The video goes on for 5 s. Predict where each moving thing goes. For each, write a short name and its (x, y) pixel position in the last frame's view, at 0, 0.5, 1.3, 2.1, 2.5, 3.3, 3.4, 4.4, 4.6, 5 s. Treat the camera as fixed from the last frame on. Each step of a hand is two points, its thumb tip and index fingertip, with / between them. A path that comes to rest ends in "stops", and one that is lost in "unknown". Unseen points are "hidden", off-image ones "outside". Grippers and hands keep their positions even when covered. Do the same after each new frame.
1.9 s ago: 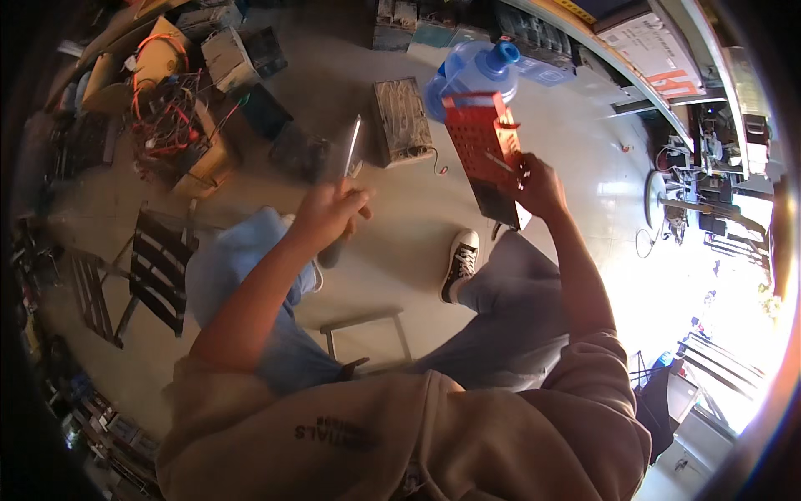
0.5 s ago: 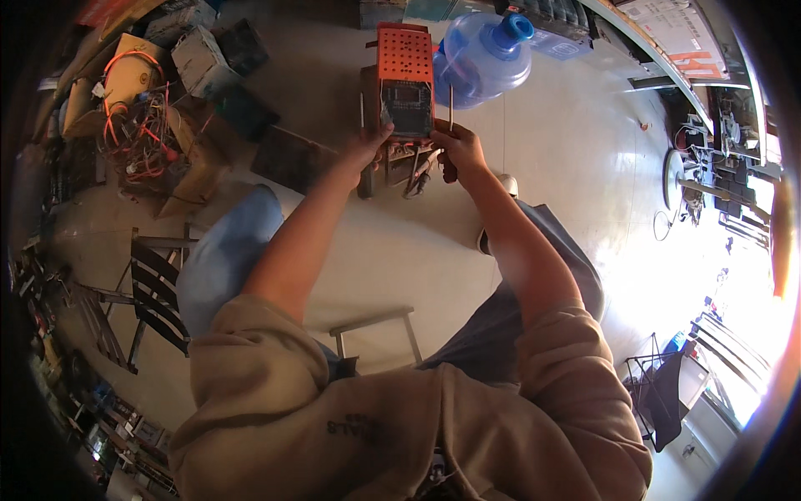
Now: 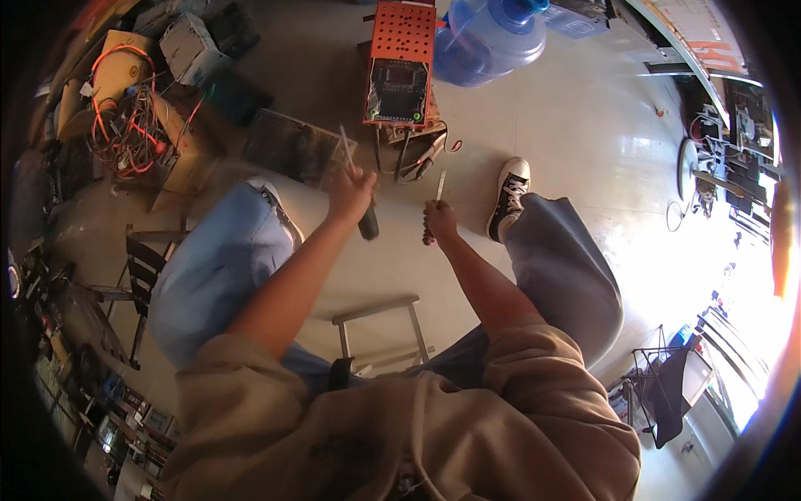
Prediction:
green-handled screwdriver: (358, 190) (316, 256) (361, 241) (354, 227) (359, 257) (352, 283) (347, 287) (335, 262) stops
red-handled screwdriver: (436, 210) (372, 211) (372, 211) (372, 211) (372, 211) (372, 211) (372, 211) (372, 211) (372, 211) hidden
red tester clamp: (423, 153) (416, 163) (402, 168) (389, 248) (377, 308) (381, 275) (382, 268) (347, 260) (345, 262) (343, 268)
black tester clamp: (411, 168) (405, 172) (394, 176) (404, 240) (385, 311) (372, 268) (370, 261) (339, 259) (337, 261) (336, 267)
left hand: (371, 171)/(365, 175) (325, 245)/(326, 232) (377, 238)/(370, 236) (380, 221)/(373, 214) (381, 245)/(381, 244) (345, 258)/(350, 261) (351, 269)/(351, 271) (338, 274)/(333, 236) stops
right hand: (426, 202)/(425, 207) (427, 158)/(413, 151) (379, 196)/(390, 162) (396, 182)/(397, 196) (368, 242)/(378, 246) (384, 190)/(376, 208) (387, 183)/(377, 193) (340, 173)/(347, 181) (336, 175)/(345, 185) (331, 183)/(343, 189)

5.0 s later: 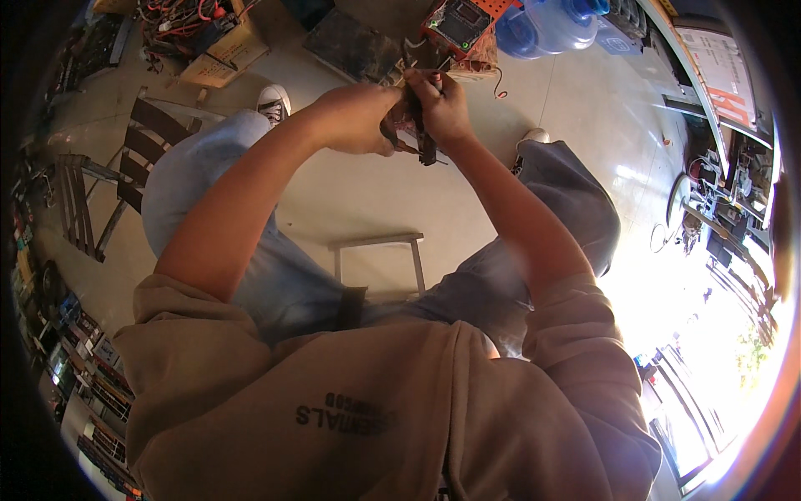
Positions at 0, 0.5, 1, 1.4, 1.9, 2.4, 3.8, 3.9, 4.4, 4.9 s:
red tester clamp: (423, 129) (420, 129) (423, 133) (421, 140) (423, 142) stops
left hand: (387, 153)/(392, 117) (383, 152)/(388, 119) (387, 156)/(385, 125) (391, 158)/(388, 133) (399, 159)/(390, 140) stops
right hand: (409, 71)/(412, 84) (403, 73)/(405, 90) (403, 77)/(403, 93) (404, 80)/(402, 96) (404, 87)/(400, 98) (420, 87)/(409, 99) (414, 92)/(412, 100) stops

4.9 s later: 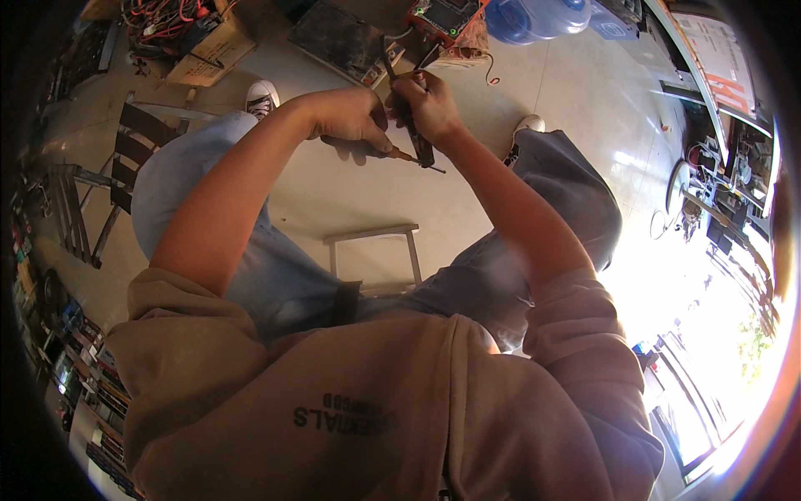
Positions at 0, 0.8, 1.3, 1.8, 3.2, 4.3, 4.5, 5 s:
green-handled screwdriver: (378, 149) (379, 148) (380, 147) (379, 148) (394, 108) (386, 94) stops
black tester clamp: (413, 123) (415, 122) (415, 123) (415, 127) (435, 115) (427, 121) (424, 119) (425, 127)
left hand: (388, 151)/(379, 134) (388, 149)/(382, 130) (386, 144)/(384, 125) (389, 148)/(381, 130) (415, 121)/(407, 99) (403, 84)/(399, 89) (399, 67)/(393, 75) (405, 73)/(395, 63)
right hand: (398, 82)/(394, 90) (402, 83)/(399, 88) (398, 86)/(397, 89) (400, 89)/(402, 93) (446, 52)/(408, 75) (436, 48)/(407, 72) (436, 46)/(404, 74) (432, 56)/(411, 80)

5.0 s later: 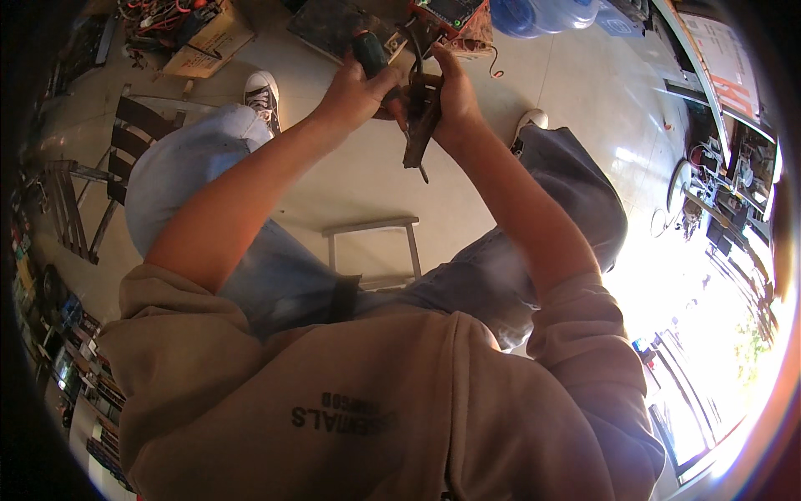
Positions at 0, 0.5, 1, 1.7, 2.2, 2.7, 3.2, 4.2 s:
green-handled screwdriver: (387, 88) (352, 91) (324, 97) (320, 46) (332, 21) stops
red tester clamp: (418, 125) (389, 116) (365, 121) (359, 65) (364, 61) stops
black tester clamp: (427, 119) (397, 110) (377, 101) (425, 117) (423, 108) (424, 119) stops
left hand: (407, 64)/(397, 54) (371, 38)/(319, 21) (383, 111)/(375, 76) (354, 62)/(339, 71) (361, 80)/(354, 83) (363, 78)/(359, 82) (363, 77)/(359, 81) (368, 72)/(362, 79)
right hand: (436, 47)/(414, 71) (402, 48)/(391, 68) (366, 70)/(369, 75) (444, 63)/(438, 68) (411, 92)/(406, 101) (416, 109)/(414, 118) (418, 115)/(416, 125) (412, 102)/(411, 94)

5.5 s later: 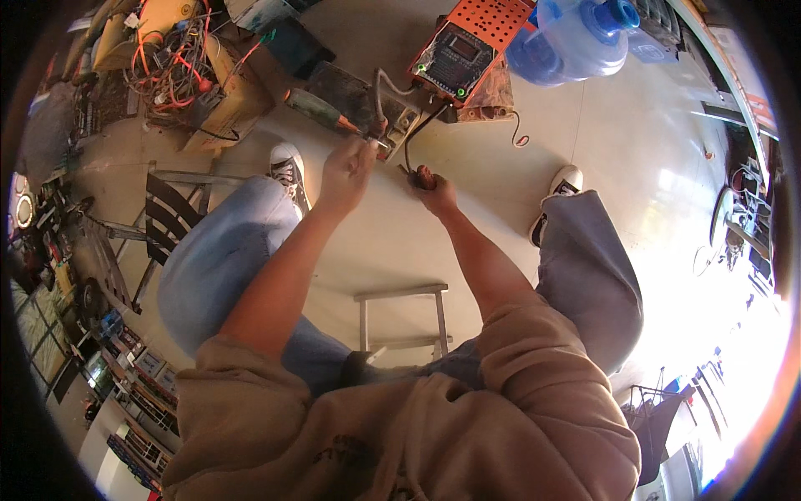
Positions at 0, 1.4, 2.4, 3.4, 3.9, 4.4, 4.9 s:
red-handled screwdriver: (427, 179) (500, 229) (510, 222) (516, 215) (518, 218) (515, 218) (510, 213)
red tester clamp: (374, 135) (326, 110) (334, 124) stops
black tester clamp: (421, 183) (473, 233) (479, 207) (453, 198) (456, 199) (452, 196) (453, 188)
left hand: (372, 143)/(366, 161) (332, 105)/(327, 107) (386, 164)/(436, 165) (400, 139)/(425, 143) (394, 132)/(420, 140) (394, 126)/(417, 131) (396, 124)/(424, 121)
right hand: (409, 193)/(420, 189) (493, 208)/(481, 194) (509, 180)/(499, 183) (493, 201)/(512, 187) (497, 202)/(516, 194) (495, 204)/(517, 200) (490, 197)/(508, 193)

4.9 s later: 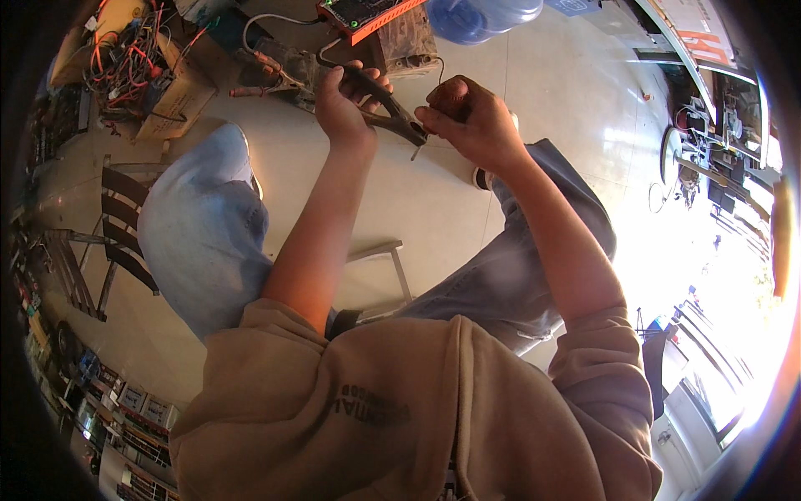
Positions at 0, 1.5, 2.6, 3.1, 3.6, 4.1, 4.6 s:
red-handled screwdriver: (439, 113) (406, 121) (394, 109) (404, 97) (388, 110) (399, 40) (386, 42)
black tester clamp: (386, 109) (369, 107) (365, 111) (368, 103) (364, 103) (366, 56) (357, 56)
left hand: (330, 70)/(355, 67) (335, 48)/(356, 67) (326, 58)/(350, 61) (353, 48)/(359, 66) (373, 47)/(361, 82) (213, 86)/(222, 89) (265, 50)/(252, 62)
right hand: (421, 113)/(439, 110) (411, 102)/(418, 93) (384, 83)/(398, 82) (421, 59)/(445, 51) (369, 119)/(374, 88) (361, 66)/(370, 53) (357, 69)/(358, 61)

